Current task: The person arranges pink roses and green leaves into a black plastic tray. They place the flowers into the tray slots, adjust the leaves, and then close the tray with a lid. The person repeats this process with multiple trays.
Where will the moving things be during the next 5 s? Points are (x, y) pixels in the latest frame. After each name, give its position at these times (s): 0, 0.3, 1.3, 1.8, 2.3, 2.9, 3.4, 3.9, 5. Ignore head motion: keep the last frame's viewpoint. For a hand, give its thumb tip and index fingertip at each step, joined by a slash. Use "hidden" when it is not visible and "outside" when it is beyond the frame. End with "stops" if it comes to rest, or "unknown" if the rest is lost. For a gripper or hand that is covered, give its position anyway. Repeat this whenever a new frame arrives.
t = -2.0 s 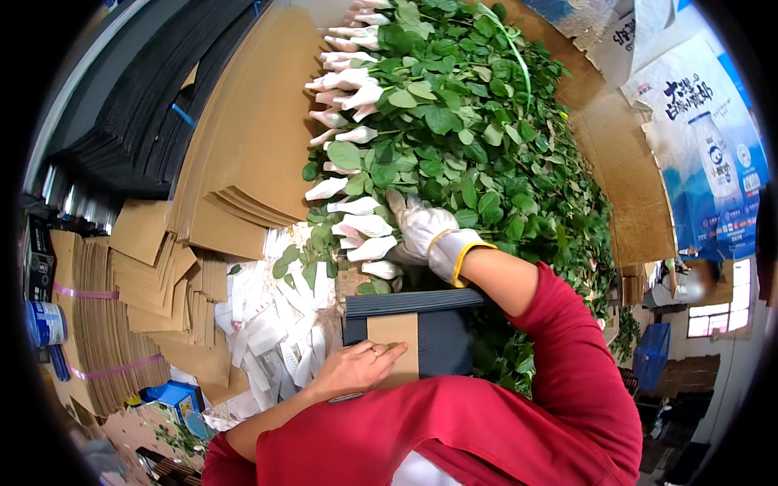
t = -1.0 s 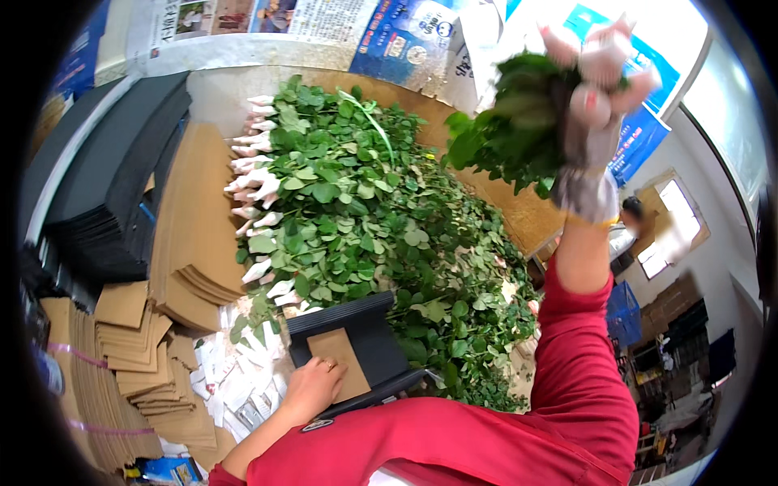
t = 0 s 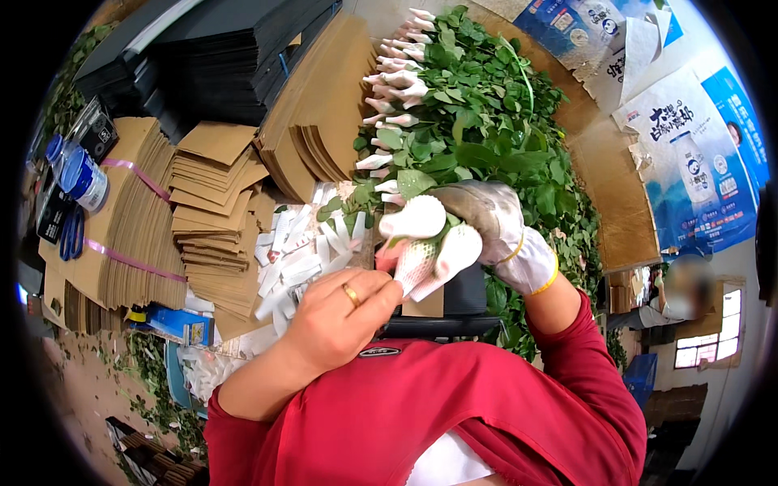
bunch of pink roses: (432, 231) (423, 251) (411, 225) (487, 179) (720, 242) (431, 273) (425, 270) (424, 280) (423, 284)
white foam net sleeves: (428, 247) (419, 264) hidden hidden hidden hidden hidden hidden hidden
left hand: (374, 312)/(382, 288) (355, 301)/(373, 286) (347, 325)/(336, 300) (342, 325)/(321, 317) (403, 311)/(408, 300) (382, 299)/(401, 298) (407, 316)/(423, 308) (403, 318)/(424, 294) (413, 305)/(413, 278)
right hand: (440, 234)/(432, 205) (431, 240)/(418, 218) (422, 216)/(415, 189) (503, 169)/(509, 137) (734, 220)/(753, 199) (454, 319)/(459, 315) (439, 301)/(446, 293) (450, 284)/(447, 273) (435, 269)/(441, 264)

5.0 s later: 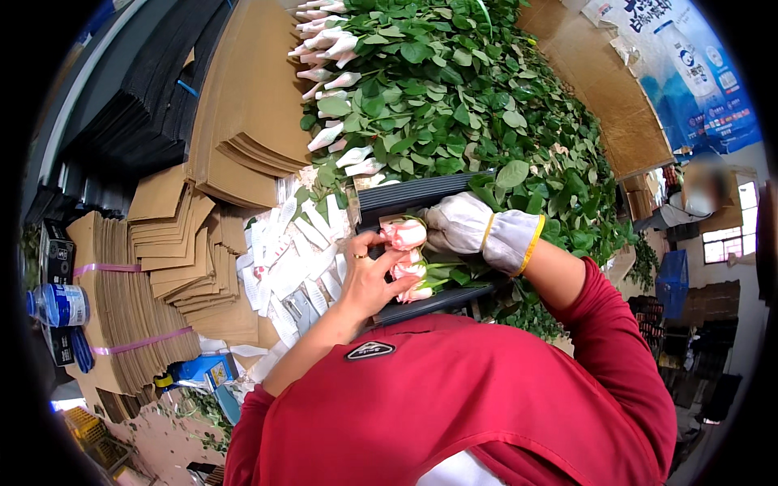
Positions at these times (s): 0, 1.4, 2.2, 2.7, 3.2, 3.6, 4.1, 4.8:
bunch of pink roses: (416, 255) (411, 274) (409, 253) (407, 249) (406, 255) (415, 254) hidden hidden
small brown cardboard divider: (158, 194) (158, 194) (158, 194) (158, 194) (158, 194) (147, 205) (391, 283) (406, 241)
left hand: (411, 280)/(403, 252) (400, 266)/(398, 233) (410, 291)/(401, 250) (413, 282)/(401, 245) (416, 290)/(403, 255) (421, 277)/(410, 242) (415, 269)/(402, 237) (417, 299)/(419, 253)
right hand: (425, 234)/(431, 226) (407, 243)/(411, 225) (429, 280)/(433, 265) (430, 293)/(442, 281) (426, 250)/(431, 241) (191, 218)/(180, 205) (433, 281)/(413, 275) (432, 270)/(445, 269)

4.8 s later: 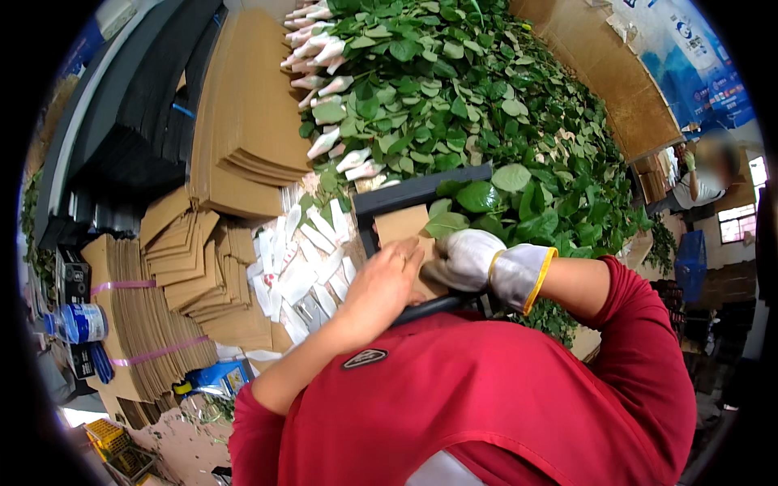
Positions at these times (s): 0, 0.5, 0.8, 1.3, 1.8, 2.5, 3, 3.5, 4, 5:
black corrugated wrapper with clear film: (423, 231) (426, 238) (435, 260) (434, 245) (432, 247) (419, 260) (417, 257) (416, 249) (400, 259) (395, 258)
small brown cardboard divider: (407, 241) (418, 277) (410, 269) hidden hidden hidden hidden hidden hidden hidden
grey stapler: hidden hidden hidden hidden hidden (321, 321) (303, 365) (356, 276) (343, 320) (325, 240)
left hand: (421, 298)/(420, 252) (410, 300)/(405, 258) (405, 289)/(400, 231) (341, 266)/(384, 226) (413, 280)/(413, 217) (320, 325)/(312, 315) (306, 369)/(303, 357) (350, 310)/(349, 265) (336, 346)/(321, 311) (314, 265)/(326, 235)
right hand: (434, 268)/(449, 266) (411, 252)/(411, 241) (449, 307)/(453, 283) (405, 247)/(407, 225) (438, 250)/(438, 217) (393, 238)/(392, 217) (395, 233)/(395, 223) (400, 238)/(400, 226) (399, 231)/(393, 217) (403, 233)/(392, 220)

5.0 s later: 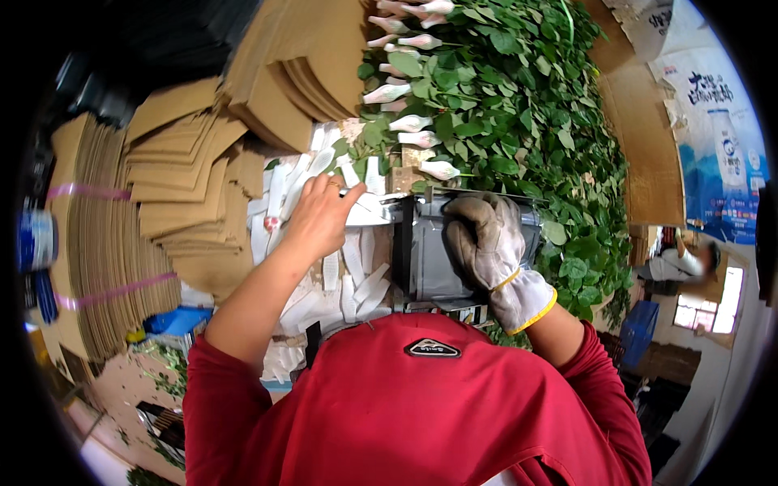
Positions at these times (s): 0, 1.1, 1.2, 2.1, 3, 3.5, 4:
black corrugated wrapper with clear film: (456, 249) (460, 237) (461, 239) (468, 242) stops
grey stapler: (353, 197) (477, 207) (519, 205) (527, 230) (462, 313) (373, 281) (316, 259)
left hand: (329, 221)/(355, 192) (487, 244)/(488, 205) (484, 244)/(498, 211) (491, 243)/(506, 218) (319, 343)/(297, 319) (292, 348)/(281, 330) (286, 329)/(270, 311)
right hand: (459, 224)/(459, 207) (510, 260)/(520, 200) (547, 251)/(542, 211) (550, 246)/(544, 226) (474, 341)/(457, 322) (378, 303)/(380, 294) (313, 314)/(309, 312)

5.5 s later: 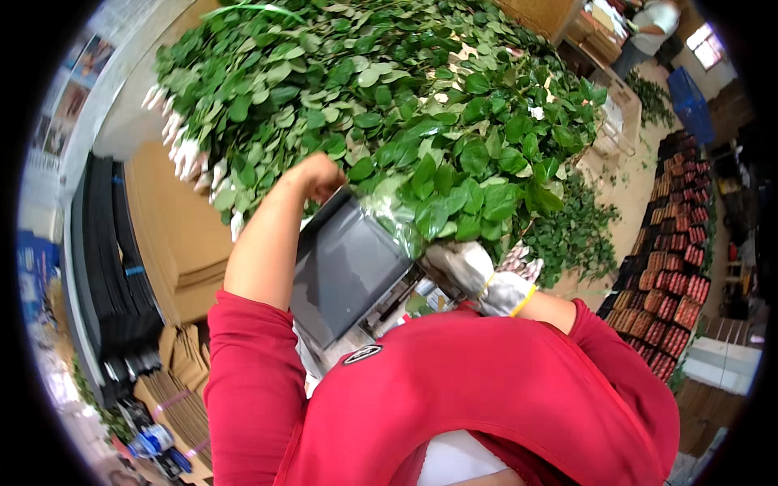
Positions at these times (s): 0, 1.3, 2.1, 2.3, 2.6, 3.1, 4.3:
black corrugated wrapper with clear film: (346, 267) (307, 306) (331, 278) (328, 275) (340, 261) (353, 230) (712, 295)
left hand: (343, 178)/(339, 183) (303, 408)/(299, 400) (299, 263)/(293, 247) (300, 266)/(260, 255) (297, 272)/(286, 257) (285, 296)/(290, 280) (659, 390)/(724, 340)
right hand: (430, 251)/(426, 258) (268, 429)/(275, 423) (338, 255)/(351, 262) (367, 249)/(372, 245) (341, 309)/(297, 285) (309, 353)/(279, 341) (694, 251)/(685, 221)

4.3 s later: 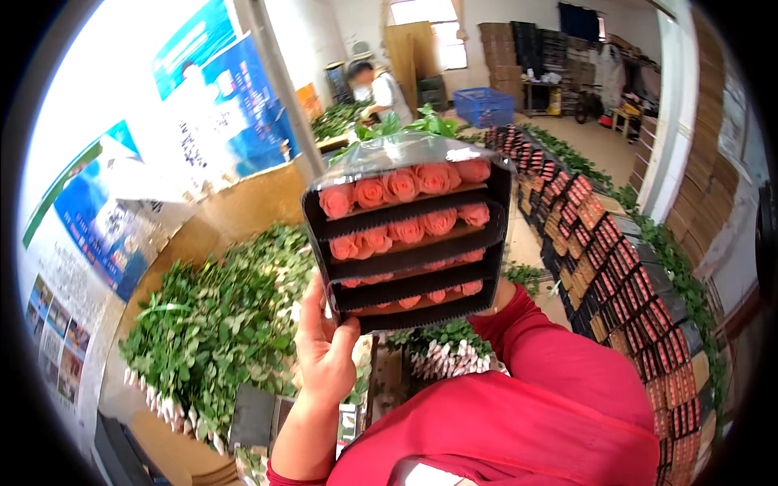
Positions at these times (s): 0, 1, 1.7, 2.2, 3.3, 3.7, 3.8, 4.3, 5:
black corrugated wrapper with clear film: (407, 237) (695, 426) hidden hidden hidden hidden hidden hidden hidden
left hand: (350, 324)/(321, 266) (672, 390)/(693, 393) unknown

